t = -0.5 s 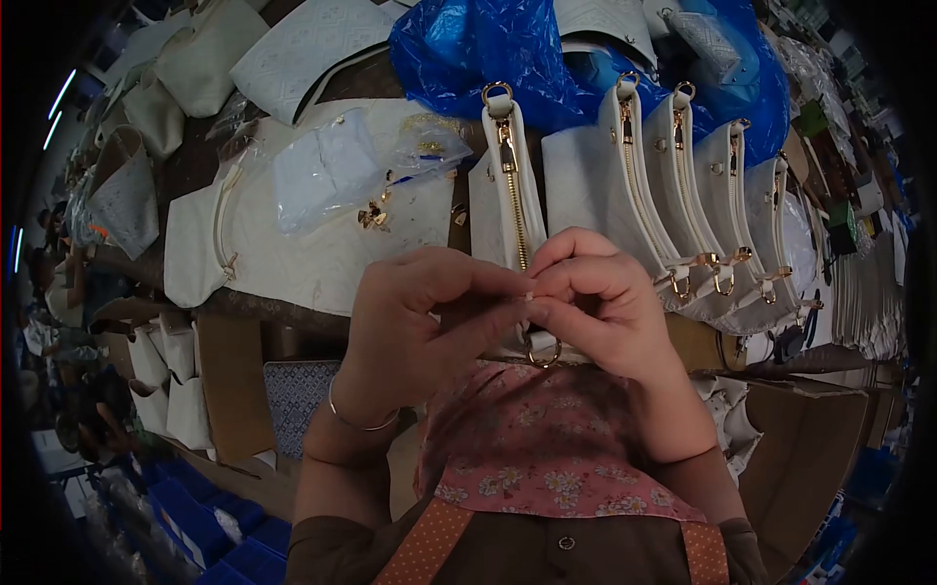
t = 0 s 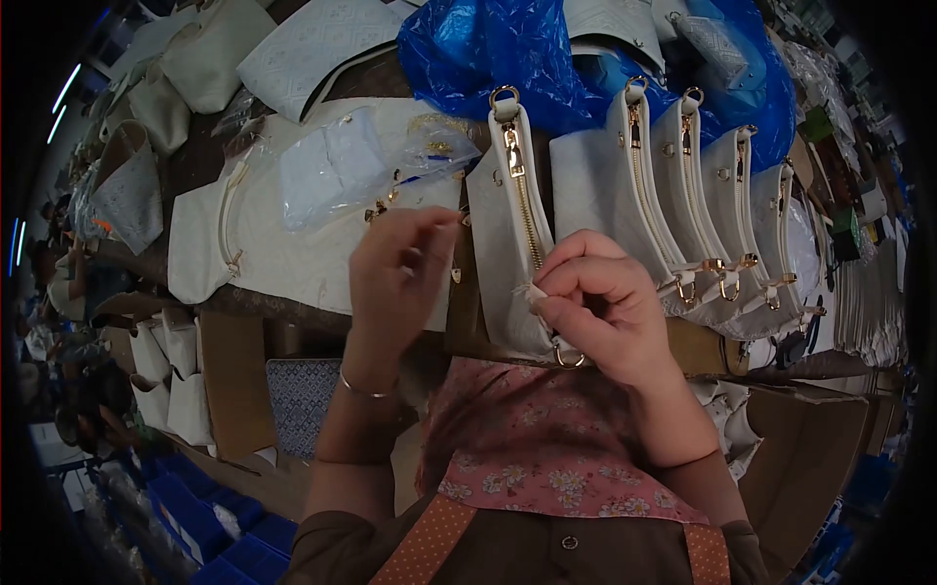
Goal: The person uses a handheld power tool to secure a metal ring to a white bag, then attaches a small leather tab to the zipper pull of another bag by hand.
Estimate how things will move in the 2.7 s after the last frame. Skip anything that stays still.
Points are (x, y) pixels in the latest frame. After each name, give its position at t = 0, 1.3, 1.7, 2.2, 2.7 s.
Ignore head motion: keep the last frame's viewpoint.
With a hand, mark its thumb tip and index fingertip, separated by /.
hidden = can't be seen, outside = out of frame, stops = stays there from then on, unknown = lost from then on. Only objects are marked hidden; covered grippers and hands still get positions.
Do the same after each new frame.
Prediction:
small gold zipper end cap: hidden (476, 282) (500, 283) (516, 292) (517, 294)
left hand: (451, 236)/(452, 222) (462, 287)/(479, 266) (485, 279)/(502, 264) (502, 301)/(505, 287) (499, 290)/(510, 274)

